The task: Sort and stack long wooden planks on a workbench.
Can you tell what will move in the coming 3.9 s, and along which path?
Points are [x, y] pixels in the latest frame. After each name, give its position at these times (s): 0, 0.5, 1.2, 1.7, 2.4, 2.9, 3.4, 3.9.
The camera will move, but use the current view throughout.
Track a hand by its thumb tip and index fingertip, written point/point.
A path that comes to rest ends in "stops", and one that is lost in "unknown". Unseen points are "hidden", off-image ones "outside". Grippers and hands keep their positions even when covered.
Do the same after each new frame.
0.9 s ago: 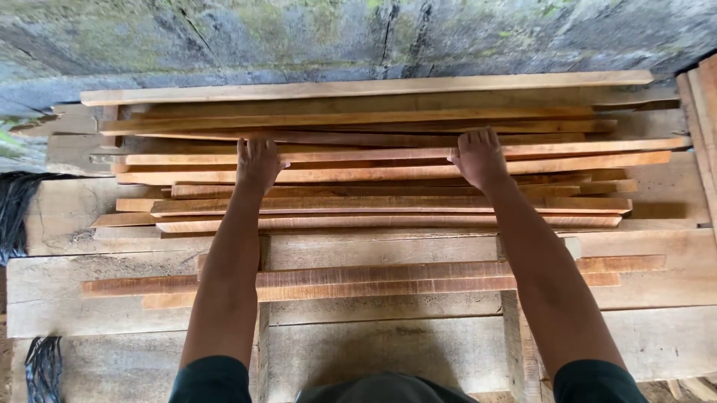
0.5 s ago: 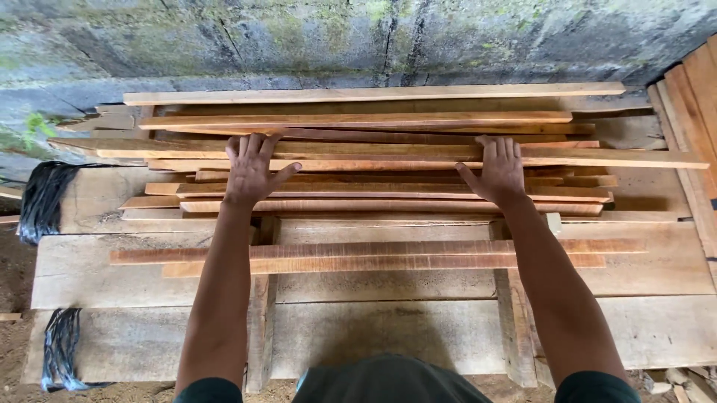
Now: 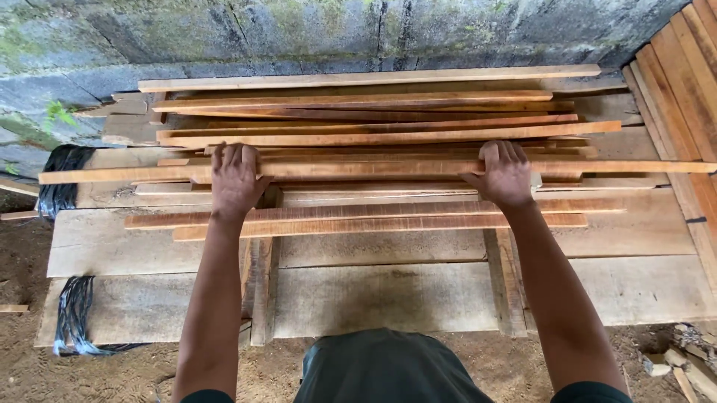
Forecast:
long light-brown wooden plank with a tapered end: [381, 169] [389, 211] [383, 207] [376, 209] stops
left hand: [270, 176]/[253, 161] [283, 226]/[269, 209] [285, 219]/[276, 203] [303, 228]/[283, 205] [338, 224]/[327, 205] [305, 227]/[290, 212] [301, 189]/[294, 201] [302, 192]/[294, 198]
right hand: [460, 171]/[484, 157] [458, 218]/[471, 202] [444, 213]/[451, 192] [431, 220]/[446, 200] [405, 224]/[413, 205] [437, 226]/[452, 208] [439, 204]/[448, 207] [445, 186]/[458, 203]

